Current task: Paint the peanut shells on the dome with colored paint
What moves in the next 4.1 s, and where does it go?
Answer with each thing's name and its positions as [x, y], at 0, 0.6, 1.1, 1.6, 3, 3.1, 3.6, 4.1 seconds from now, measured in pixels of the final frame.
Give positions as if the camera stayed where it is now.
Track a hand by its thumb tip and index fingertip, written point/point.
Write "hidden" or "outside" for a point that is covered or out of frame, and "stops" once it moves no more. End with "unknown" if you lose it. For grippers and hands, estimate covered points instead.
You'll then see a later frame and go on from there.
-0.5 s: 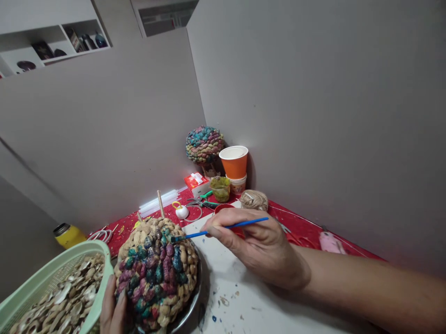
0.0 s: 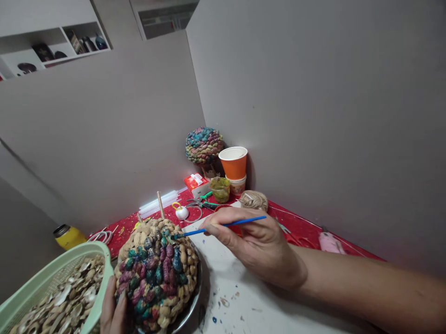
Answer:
blue paintbrush: [222, 226] [273, 250] outside outside [249, 300] [249, 302] [261, 328] outside
partly painted peanut shell dome: hidden [153, 277] [151, 295] stops
light green basin of shells: [56, 297] [56, 297] [56, 297] [56, 297] [56, 297] [56, 297] [57, 324] hidden
right hand: [210, 227]/[208, 237] [251, 241]/[243, 258] outside outside/[237, 326] [250, 321]/[231, 289] [249, 325]/[230, 292] outside/[231, 305] [254, 332]/[232, 312]

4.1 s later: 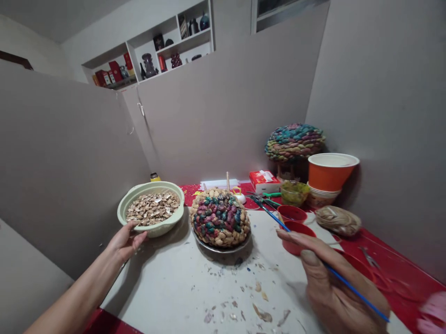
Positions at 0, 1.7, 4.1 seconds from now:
blue paintbrush: [314, 256] [325, 248] [383, 244]
right hand: [298, 252]/[286, 238] [319, 255]/[300, 237] [384, 259]/[356, 231]

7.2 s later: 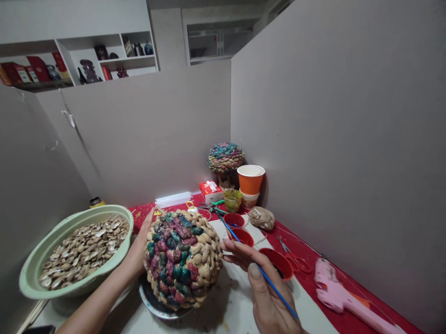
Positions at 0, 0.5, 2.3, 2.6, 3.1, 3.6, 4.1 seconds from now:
blue paintbrush: [254, 261] [253, 264] [309, 285] [309, 281] [321, 266] [328, 235] [318, 230]
partly painted peanut shell dome: [183, 259] [182, 261] [174, 263] stops
right hand: [248, 264]/[232, 244] [248, 269]/[233, 250] [304, 289]/[275, 264] [304, 278]/[295, 271] [332, 272]/[319, 264] [325, 231]/[317, 231] [325, 218]/[307, 227]

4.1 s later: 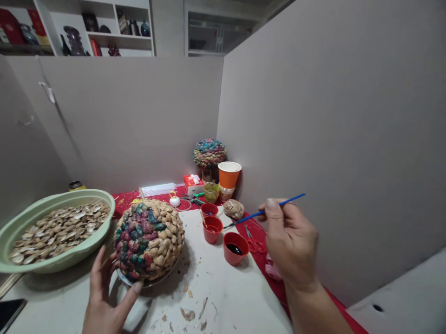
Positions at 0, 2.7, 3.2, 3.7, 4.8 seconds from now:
blue paintbrush: [265, 212] [235, 197] [260, 203] [252, 199] [238, 206]
red cup of dark paint: [236, 249] [228, 215] stops
right hand: [269, 201]/[260, 211] [226, 217]/[228, 197] [256, 204]/[248, 198] [252, 192]/[250, 199] [232, 202]/[235, 210]

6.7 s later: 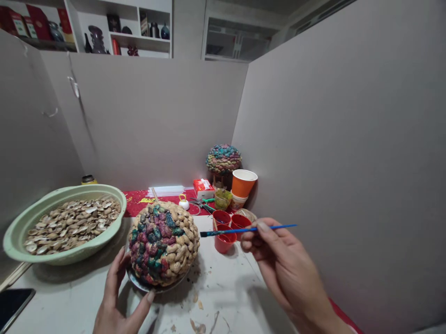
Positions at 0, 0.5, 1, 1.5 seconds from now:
blue paintbrush: [249, 229] [230, 258] [233, 265] [250, 252]
left hand: [145, 281]/[121, 250] [145, 289]/[121, 252] stops
right hand: [259, 223]/[254, 229] [235, 251]/[232, 256] [235, 262]/[231, 263] [255, 248]/[248, 250]

